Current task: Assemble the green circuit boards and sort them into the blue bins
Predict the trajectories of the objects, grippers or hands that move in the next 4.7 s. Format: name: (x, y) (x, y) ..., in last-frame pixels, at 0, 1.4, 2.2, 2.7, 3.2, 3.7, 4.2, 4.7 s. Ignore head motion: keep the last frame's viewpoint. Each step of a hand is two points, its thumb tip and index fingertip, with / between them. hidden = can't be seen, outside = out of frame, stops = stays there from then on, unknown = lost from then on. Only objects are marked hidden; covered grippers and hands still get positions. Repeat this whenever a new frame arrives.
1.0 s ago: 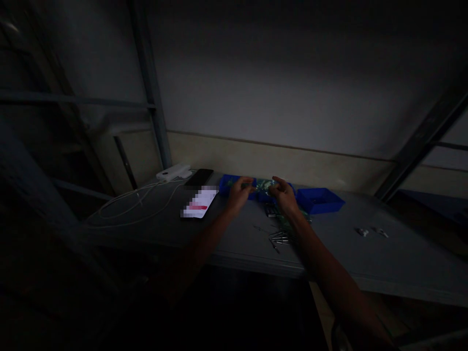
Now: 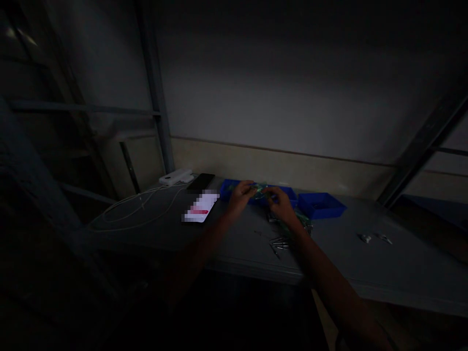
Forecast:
left hand: (257, 190)/(254, 183) (258, 195)/(258, 194) (257, 190)/(255, 189) (258, 191)/(255, 182) (249, 182)/(254, 193) (257, 191)/(254, 183) (257, 192)/(257, 193) (262, 194)/(260, 197)
right hand: (267, 197)/(262, 193) (265, 197)/(265, 197) (264, 193)/(265, 195) (266, 191)/(271, 191) (264, 197)/(263, 198) (267, 193)/(264, 198) (264, 190)/(263, 197) (265, 191)/(267, 194)

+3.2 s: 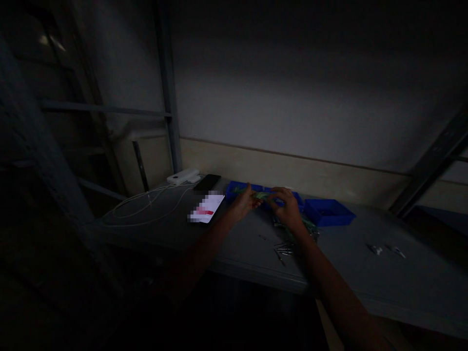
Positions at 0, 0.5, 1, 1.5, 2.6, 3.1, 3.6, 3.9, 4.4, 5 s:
green circuit board: (262, 197) (262, 192) (266, 194) (269, 192) (272, 191) (266, 194) (266, 194) (270, 189) (270, 198) (267, 196)
left hand: (254, 184)/(259, 195) (263, 194)/(260, 186) (263, 195)/(262, 196) (268, 197)/(265, 200) (266, 196)/(266, 203) (266, 202)/(264, 208) (262, 196)/(260, 207) (260, 191)/(257, 203) (266, 193)/(266, 199) (261, 191)/(264, 192)
right hand: (270, 201)/(268, 201) (272, 196)/(269, 202) (270, 193)/(269, 200) (271, 195)/(272, 197) (273, 196)/(274, 196) (269, 198)/(272, 201) (270, 196)/(272, 201) (276, 193)/(276, 194) (276, 198)/(275, 195) (275, 189)/(269, 199)

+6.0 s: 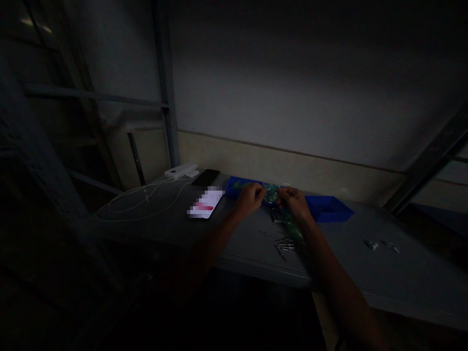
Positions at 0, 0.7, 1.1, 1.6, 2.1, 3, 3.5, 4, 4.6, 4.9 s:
green circuit board: (271, 193) (270, 186) (272, 194) (288, 191) (300, 187) (259, 178) (251, 185) (248, 186) hidden hidden
left hand: (266, 190)/(264, 196) (264, 189)/(265, 193) (266, 195)/(266, 197) (273, 209)/(273, 202) (279, 225)/(275, 220) (273, 219)/(276, 213) unknown
right hand: (277, 190)/(279, 197) (276, 190)/(280, 186) (281, 185)/(279, 190) (295, 191)/(297, 191) (306, 190)/(308, 187) (261, 180)/(261, 174) (254, 183)/(258, 181) (254, 185)/(261, 185) (264, 198)/(262, 194) (266, 195)/(265, 198)

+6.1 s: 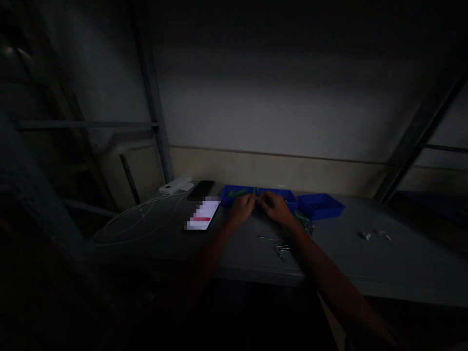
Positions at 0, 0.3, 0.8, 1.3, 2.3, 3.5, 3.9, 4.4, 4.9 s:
small metal pin: (257, 199) (262, 196) (260, 198) (259, 195) (261, 196) (262, 199) (261, 199) (277, 198) hidden
left hand: (254, 194)/(255, 206) (259, 200)/(260, 196) (257, 195)/(257, 203) (257, 196)/(258, 198) (259, 197)/(259, 198) (260, 200)/(260, 199) (257, 197)/(258, 203) (265, 220)/(270, 217) (267, 222)/(268, 220)
right hand: (260, 202)/(259, 201) (263, 196)/(265, 205) (260, 199)/(260, 199) (262, 197)/(261, 198) (263, 196)/(262, 204) (263, 198)/(263, 203) (262, 199)/(261, 199) (280, 198)/(282, 198) (280, 199)/(280, 201)

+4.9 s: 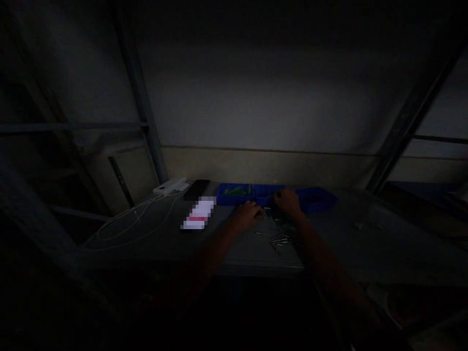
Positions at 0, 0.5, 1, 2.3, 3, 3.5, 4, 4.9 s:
small metal pin: hidden (257, 195) (257, 194) (257, 195) (277, 194) hidden hidden hidden
small metal pin: hidden hidden hidden hidden hidden (267, 208) (255, 199) (259, 195)
left hand: (263, 218)/(264, 216) (256, 198)/(255, 198) (255, 194)/(255, 194) (256, 197)/(256, 194) (265, 217)/(271, 212) (265, 215)/(267, 213) (252, 194)/(254, 196) (257, 196)/(257, 195)
right hand: (276, 195)/(276, 197) (260, 195)/(258, 192) (258, 196)/(257, 198) (261, 191)/(261, 200) (277, 192)/(280, 193) (277, 193)/(279, 196) (256, 201)/(256, 200) (260, 193)/(260, 199)

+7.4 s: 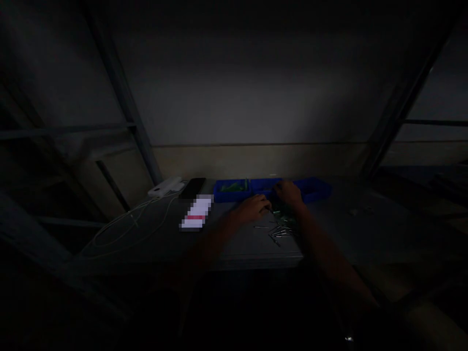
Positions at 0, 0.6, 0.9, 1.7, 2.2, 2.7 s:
left hand: (267, 211)/(270, 210) (254, 191)/(256, 190) (255, 192)/(255, 189) (255, 191)/(255, 190) (255, 190)/(255, 189) (249, 185)/(250, 194)
right hand: (274, 187)/(276, 188) (259, 187)/(260, 193) (257, 188)/(257, 194) (257, 189)/(256, 193) (258, 187)/(256, 196) (254, 189)/(253, 191)

